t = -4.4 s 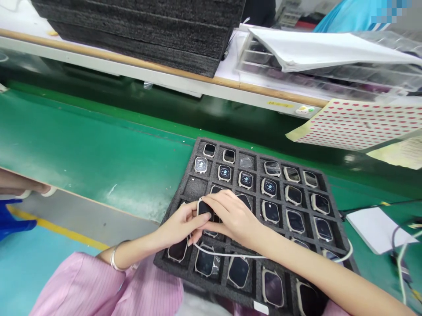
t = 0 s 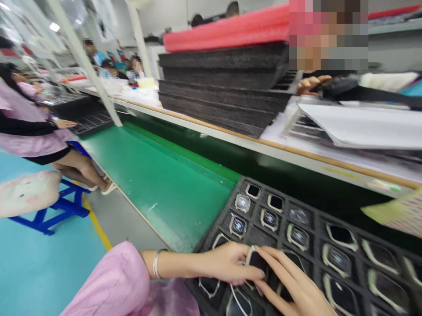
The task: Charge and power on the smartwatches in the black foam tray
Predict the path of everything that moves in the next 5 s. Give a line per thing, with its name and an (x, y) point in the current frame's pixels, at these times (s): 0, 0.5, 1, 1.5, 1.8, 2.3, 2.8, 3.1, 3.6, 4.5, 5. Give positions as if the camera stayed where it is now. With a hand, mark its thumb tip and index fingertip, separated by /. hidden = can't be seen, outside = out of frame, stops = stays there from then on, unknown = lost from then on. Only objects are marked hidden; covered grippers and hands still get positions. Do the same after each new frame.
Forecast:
black charging puck with white cable: (237, 298) outside (243, 315) (243, 314) (243, 309) (245, 309) (243, 308) (242, 310) (241, 312) stops
silver square smartwatch: (258, 262) (258, 272) (258, 274) (257, 274) (257, 272) (260, 268) (257, 271) (255, 271) (254, 272) (255, 274) (257, 276)
left hand: (270, 277)/(265, 275) (273, 285)/(267, 283) (271, 287)/(267, 285) (268, 285)/(263, 289) (263, 277)/(260, 291) (266, 277)/(264, 286) (263, 279)/(256, 273) (264, 281)/(252, 276) (262, 285)/(251, 276) (262, 287)/(254, 278) (262, 291)/(254, 276)
right hand: (266, 279)/(257, 251) (259, 286)/(254, 259) (256, 290)/(256, 260) (256, 290)/(256, 259) (269, 273)/(256, 256) (264, 282)/(258, 250) (258, 285)/(254, 252) (256, 287)/(252, 257) (256, 287)/(251, 255) (264, 285)/(254, 256) (254, 297)/(253, 255)

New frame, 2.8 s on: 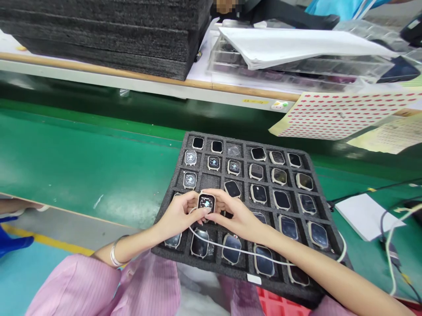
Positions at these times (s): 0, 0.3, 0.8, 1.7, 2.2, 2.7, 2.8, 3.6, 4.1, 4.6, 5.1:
black charging puck with white cable: (199, 237) (199, 238) (198, 240) (197, 241) (198, 242) (194, 212) (195, 212) (196, 239) stops
silver square smartwatch: (206, 205) (205, 206) (205, 207) (205, 208) (207, 208) (209, 207) (208, 206) (206, 210) (206, 210) (206, 210) (205, 214)
left hand: (211, 209)/(207, 206) (211, 210)/(204, 210) (211, 213)/(204, 210) (210, 215)/(206, 211) (212, 217)/(207, 208) (210, 218)/(207, 208) (210, 219)/(207, 208) (210, 214)/(206, 210) (210, 214)/(207, 211) (211, 215)/(206, 213) (206, 221)/(209, 218)
right hand: (208, 214)/(202, 192) (207, 216)/(202, 196) (207, 216)/(201, 195) (212, 212)/(202, 195) (207, 224)/(201, 195) (208, 215)/(204, 193) (206, 215)/(202, 193) (205, 219)/(201, 196) (204, 221)/(201, 196) (206, 223)/(202, 196) (212, 218)/(203, 203)

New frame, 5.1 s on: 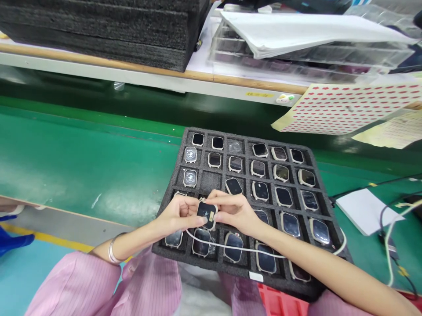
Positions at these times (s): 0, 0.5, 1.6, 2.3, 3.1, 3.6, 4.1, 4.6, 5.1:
black charging puck with white cable: (196, 239) (197, 239) (226, 197) (216, 251) (217, 252) (218, 254) (217, 251) (218, 252) (217, 217)
silver square smartwatch: (206, 214) (207, 208) (212, 183) stops
silver square smartwatch: (233, 186) (233, 186) (249, 186) (229, 207) (232, 213) (234, 215) (233, 211) (232, 211) (236, 211)
left hand: (208, 221)/(210, 217) (211, 215)/(204, 213) (233, 215)/(229, 206) (234, 216)/(226, 213) (238, 218)/(227, 219) (235, 219)/(235, 224) (235, 218)/(227, 220) (232, 216)/(226, 213) (234, 226)/(231, 214)
right hand: (215, 218)/(204, 203) (208, 226)/(202, 195) (239, 195)/(239, 179) (228, 219)/(220, 196) (228, 225)/(223, 200) (241, 212)/(226, 200) (234, 228)/(224, 198) (229, 222)/(223, 198) (233, 222)/(228, 197)

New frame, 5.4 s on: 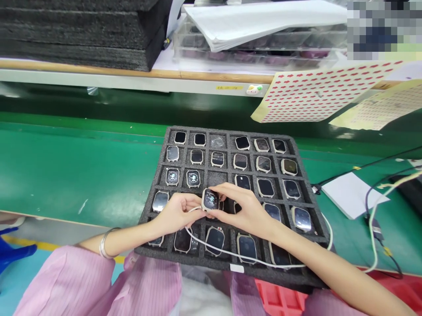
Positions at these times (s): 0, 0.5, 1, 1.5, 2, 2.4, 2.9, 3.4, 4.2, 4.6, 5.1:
black charging puck with white cable: (199, 208) (198, 207) (197, 209) (193, 239) (193, 239) (193, 241) (192, 241) (193, 238) (220, 199) (225, 197) (214, 207)
silver square smartwatch: (211, 199) (210, 199) (209, 201) (206, 204) (206, 205) (207, 217) (206, 213) (206, 208) (218, 183) stops
silver square smartwatch: (242, 182) (242, 182) (242, 182) (242, 182) (242, 182) (242, 182) (242, 182) (242, 182) (244, 184) (244, 188) (225, 202)
left hand: (211, 212)/(209, 211) (210, 210)/(205, 211) (209, 214)/(206, 211) (209, 205)/(203, 210) (209, 207)/(206, 206) (206, 218)/(208, 219) (206, 215)/(210, 215) (207, 212)/(204, 210) (228, 211)/(222, 208) (233, 215)/(230, 204) (231, 213)/(227, 208)
right hand: (210, 210)/(208, 191) (210, 211)/(204, 191) (208, 213)/(203, 192) (206, 216)/(203, 194) (206, 219)/(201, 194) (218, 211)/(201, 201) (215, 211)/(202, 199) (205, 225)/(199, 194) (246, 191)/(242, 179) (242, 200)/(241, 182) (224, 210)/(218, 193)

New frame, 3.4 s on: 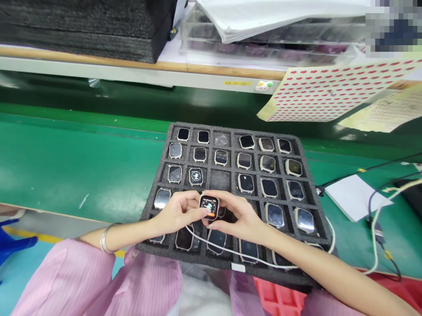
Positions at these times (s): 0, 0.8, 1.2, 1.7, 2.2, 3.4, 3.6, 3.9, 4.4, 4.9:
black charging puck with white cable: (196, 237) (224, 199) (229, 197) (218, 206) (214, 246) (214, 247) (214, 246) (229, 206) (231, 202) (222, 207)
silver square smartwatch: (209, 207) (221, 182) stops
silver square smartwatch: (245, 183) (249, 184) (251, 189) (231, 202) (232, 208) (232, 210) (232, 209) (257, 184) stops
silver square smartwatch: (269, 188) (269, 188) (269, 188) (269, 188) (269, 188) (269, 188) (269, 188) (269, 188) (271, 189) (231, 200)
left hand: (211, 211)/(208, 209) (233, 211)/(227, 208) (238, 215)/(234, 204) (235, 213)/(230, 207) (234, 218)/(229, 214) (235, 219)/(230, 215) (235, 220)/(231, 213) (236, 219)/(231, 215) (238, 219)/(237, 207) (237, 225)/(234, 207)
right hand: (209, 225)/(204, 193) (250, 191)/(246, 179) (247, 200)/(246, 181) (228, 209)/(222, 192) (225, 222)/(224, 197) (225, 224)/(224, 196) (228, 223)/(224, 197) (247, 195)/(245, 176) (271, 195)/(269, 181) (230, 211)/(226, 193)

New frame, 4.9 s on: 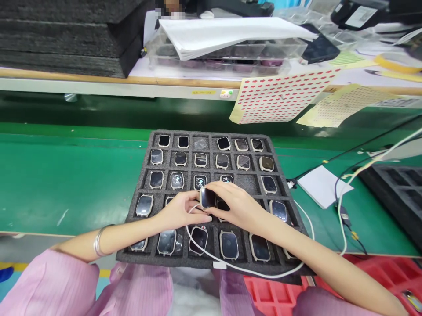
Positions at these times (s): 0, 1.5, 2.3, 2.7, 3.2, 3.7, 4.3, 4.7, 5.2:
black charging puck with white cable: (200, 205) (214, 202) (209, 199) (201, 203) (194, 208) (194, 209) (195, 211) (196, 210) (214, 206)
silver square smartwatch: (208, 197) (242, 184) (250, 184) stops
silver square smartwatch: (269, 184) hidden (277, 185) (210, 202) (205, 204) (205, 206) (206, 208) (208, 208) (273, 186)
left hand: (212, 220)/(211, 204) (212, 207)/(208, 207) (215, 214)/(214, 207) (212, 219)/(213, 203) (213, 210)/(210, 209) (213, 213)/(208, 211) (212, 215)/(209, 212) (213, 215)/(210, 211) (213, 215)/(203, 211)
right hand: (207, 208)/(203, 191) (241, 194)/(237, 175) (270, 191)/(270, 180) (209, 212)/(206, 195) (202, 213)/(202, 196) (202, 219)/(202, 199) (202, 220)/(204, 201) (203, 220)/(205, 202) (272, 191)/(268, 177)

